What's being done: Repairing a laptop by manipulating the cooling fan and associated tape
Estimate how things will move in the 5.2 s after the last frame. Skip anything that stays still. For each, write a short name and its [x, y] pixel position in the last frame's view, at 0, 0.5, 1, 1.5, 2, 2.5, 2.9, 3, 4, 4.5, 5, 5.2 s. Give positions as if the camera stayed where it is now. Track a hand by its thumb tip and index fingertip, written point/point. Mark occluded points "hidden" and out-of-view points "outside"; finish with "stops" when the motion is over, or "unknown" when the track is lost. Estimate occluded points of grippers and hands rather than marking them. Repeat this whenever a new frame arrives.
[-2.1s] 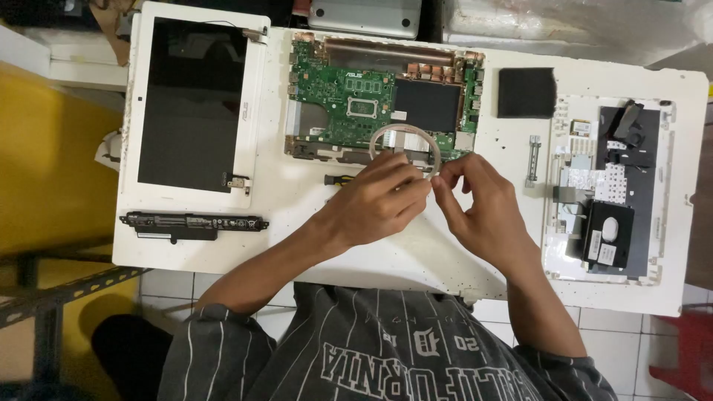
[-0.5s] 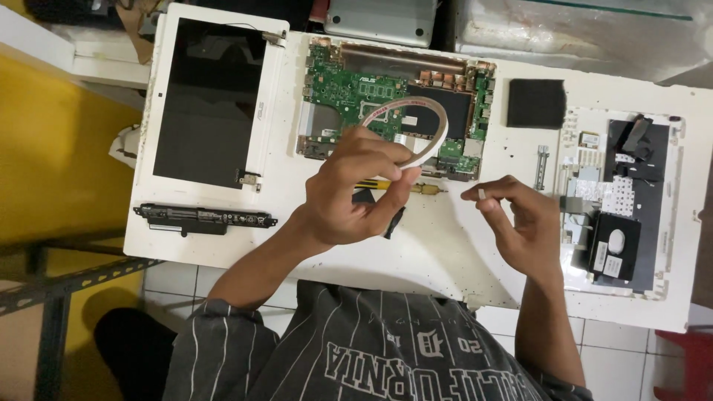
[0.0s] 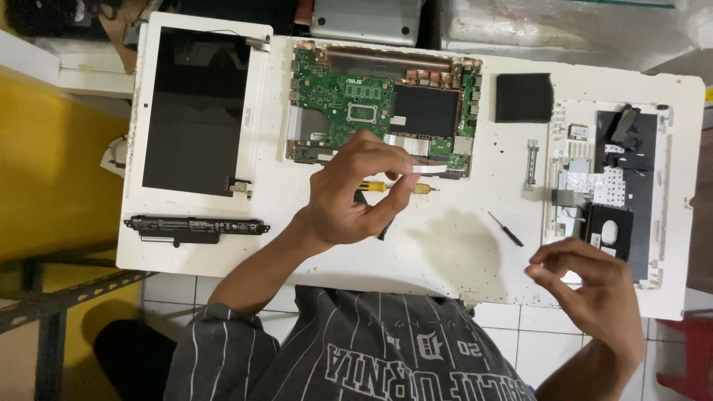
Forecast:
roll of thin white tape: [412, 166] [420, 197] hidden hidden hidden [400, 168] [434, 200] [446, 206] [435, 206] [430, 224] [428, 211] [424, 206]
small piece of white tape: [507, 228] [542, 263] hidden hidden hidden hidden hidden hidden hidden hidden hidden hidden
left hand: [413, 179]/[407, 171] [460, 239]/[452, 215] [453, 239]/[452, 232] [453, 240]/[460, 238] [447, 221]/[455, 214] [391, 156]/[400, 147] [424, 196]/[444, 187] [434, 204]/[455, 191] [430, 212]/[427, 198] [430, 210]/[428, 191] [414, 191]/[410, 179] [409, 183]/[408, 177]
right hand: [530, 275]/[535, 284] [570, 288]/[538, 266] [468, 278]/[451, 233] [459, 251]/[456, 238] [533, 284]/[523, 273] [537, 315]/[532, 314] [522, 251]/[542, 218] [496, 235]/[533, 190] [470, 175]/[450, 180] [445, 195]/[446, 180] [409, 216]/[417, 181] [407, 205]/[417, 179]

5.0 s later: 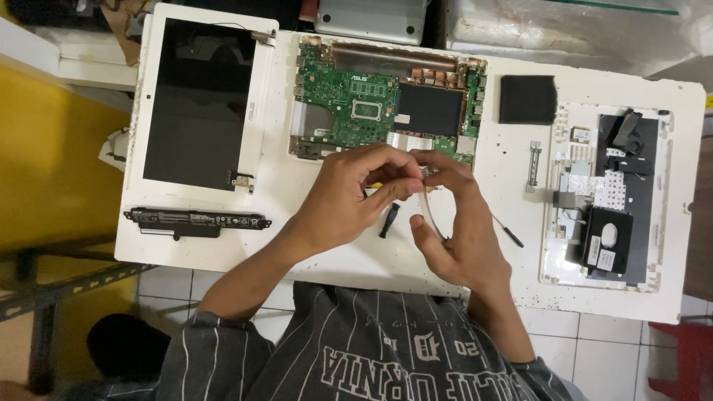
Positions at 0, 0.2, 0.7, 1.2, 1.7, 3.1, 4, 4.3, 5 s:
roll of thin white tape: [435, 209] [431, 204] [439, 203] [428, 178] [428, 178] [430, 190] [467, 155] [455, 208] [442, 217]
left hand: [421, 189]/[418, 177] [417, 181]/[416, 175] [415, 189]/[415, 182] [409, 193]/[409, 183] [407, 193]/[408, 184] [419, 203]/[418, 189] [395, 175]/[401, 169] [395, 174]/[402, 178] [448, 221]/[446, 234]
right hand: [416, 214]/[425, 180] [413, 203]/[424, 178] [408, 212]/[427, 195] [417, 192]/[421, 190] [416, 188]/[417, 190] [422, 201]/[418, 204] [475, 171]/[473, 162] [438, 221]/[438, 219] [444, 225]/[461, 223]

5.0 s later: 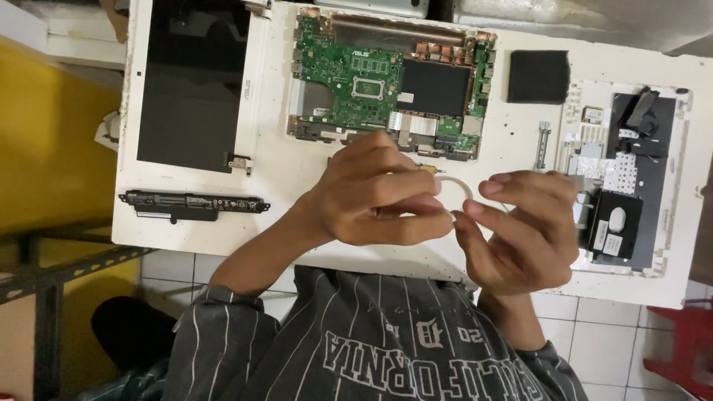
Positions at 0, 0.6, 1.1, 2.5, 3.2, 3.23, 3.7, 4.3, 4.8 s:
black laptop cooling fan: [335, 183] [335, 183] [335, 183] [450, 148] [491, 144] [484, 141] [461, 91] [471, 71] [471, 70]
small piece of white tape: hidden hidden hidden hidden hidden hidden hidden [547, 164] [529, 149]
left hand: [452, 205]/[449, 219] [441, 186]/[448, 206] [380, 163]/[379, 161] [444, 164]/[449, 136] [459, 155]/[477, 118] [464, 152]/[475, 108] [471, 128]/[468, 80] [453, 96]/[470, 76] [472, 105]/[481, 74]
right hand: [447, 209]/[464, 207] [454, 215]/[464, 213] [448, 176]/[458, 177] [483, 168]/[493, 170] [526, 168]/[548, 169] [526, 165]/[546, 164] [532, 133]/[552, 122] [547, 159]/[566, 154] [529, 143]/[548, 143]

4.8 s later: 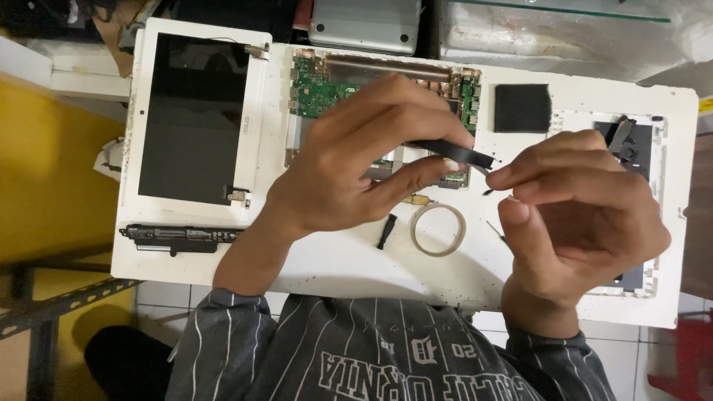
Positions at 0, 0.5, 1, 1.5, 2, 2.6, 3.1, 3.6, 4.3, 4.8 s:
black laptop cooling fan: [451, 153] [450, 143] [457, 163] [443, 190] [421, 181] [417, 177] [440, 175] [436, 168] [437, 174] [443, 169]
left hand: [456, 166]/[463, 138] [489, 196]/[485, 163] [474, 178]/[461, 173] [455, 207]/[462, 196] [433, 216]/[457, 168] [422, 214]/[458, 156] [441, 197]/[471, 153] [441, 178]/[468, 160] [460, 182]/[469, 163] [468, 177]/[475, 162]
right hand: [511, 193]/[528, 192] [507, 180]/[522, 177] [489, 190]/[510, 188] [490, 192]/[502, 182] [464, 196]/[468, 189] [453, 195]/[460, 182] [476, 178]/[482, 170] [484, 178]/[489, 174] [476, 179]/[487, 173] [478, 176]/[485, 171]

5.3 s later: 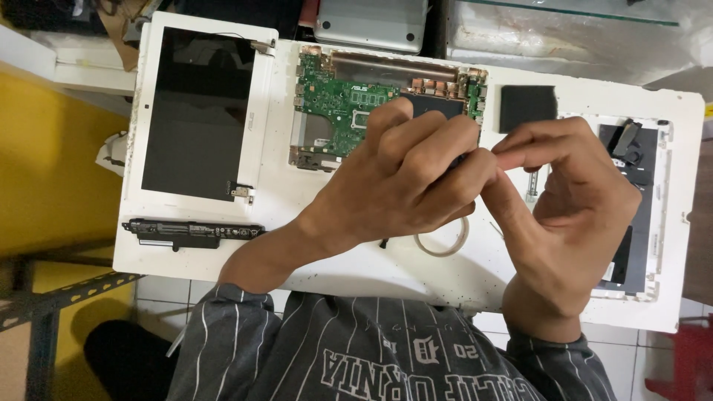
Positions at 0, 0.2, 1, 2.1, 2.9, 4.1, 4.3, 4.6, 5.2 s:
black laptop cooling fan: [455, 163] [440, 157] [444, 166] [452, 183] [445, 177] [442, 180] [441, 183] [442, 187] [459, 191]
small piece of white tape: hidden hidden [468, 187] [477, 211] hidden hidden hidden hidden hidden
left hand: [474, 163]/[481, 155] [475, 147]/[472, 156] [468, 202]/[461, 153] [469, 222]/[479, 162] [462, 219]/[459, 148] [462, 218]/[457, 152] [463, 218]/[458, 155] [462, 220]/[459, 157] [475, 224]/[463, 207]
right hand: [483, 166]/[495, 158] [479, 165]/[495, 166] [500, 191]/[485, 191] [479, 211]/[490, 190] [473, 207]/[482, 192] [459, 196]/[469, 203] [468, 190]/[470, 197] [465, 196]/[474, 195] [490, 218]/[495, 184]

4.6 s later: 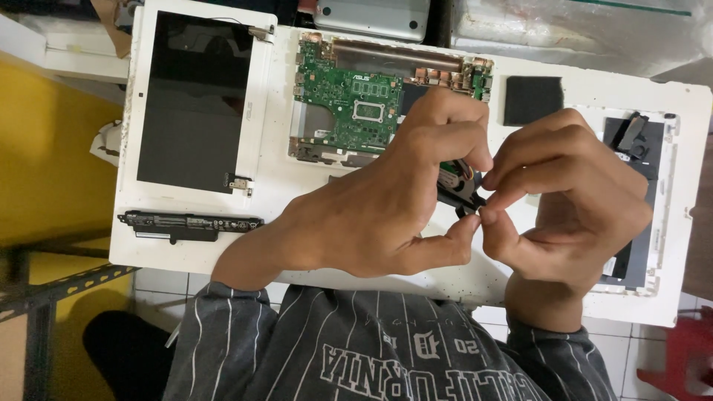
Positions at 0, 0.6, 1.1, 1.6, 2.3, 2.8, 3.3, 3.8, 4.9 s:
black laptop cooling fan: [457, 185] [473, 189] [474, 196] [459, 174] [414, 207] [420, 199] [443, 209] [453, 212] [428, 208]
small black screwdriver: hidden hidden hidden [512, 229] [512, 229] [512, 229] [491, 234] [527, 226] [503, 241]
left hand: [478, 220]/[479, 154] [488, 223]/[478, 205] [489, 184]/[460, 211] [486, 206]/[459, 150] [430, 232]/[436, 207] [440, 220]/[437, 198] [461, 228]/[464, 208] [479, 240]/[484, 208] [448, 235]/[449, 198]
right hand: [480, 194]/[489, 194] [504, 217]/[512, 182] [499, 185]/[494, 184] [542, 201]/[503, 193] [473, 259]/[466, 242] [514, 245]/[524, 242] [497, 244]/[505, 238] [557, 230]/[542, 218] [521, 254]/[553, 254]

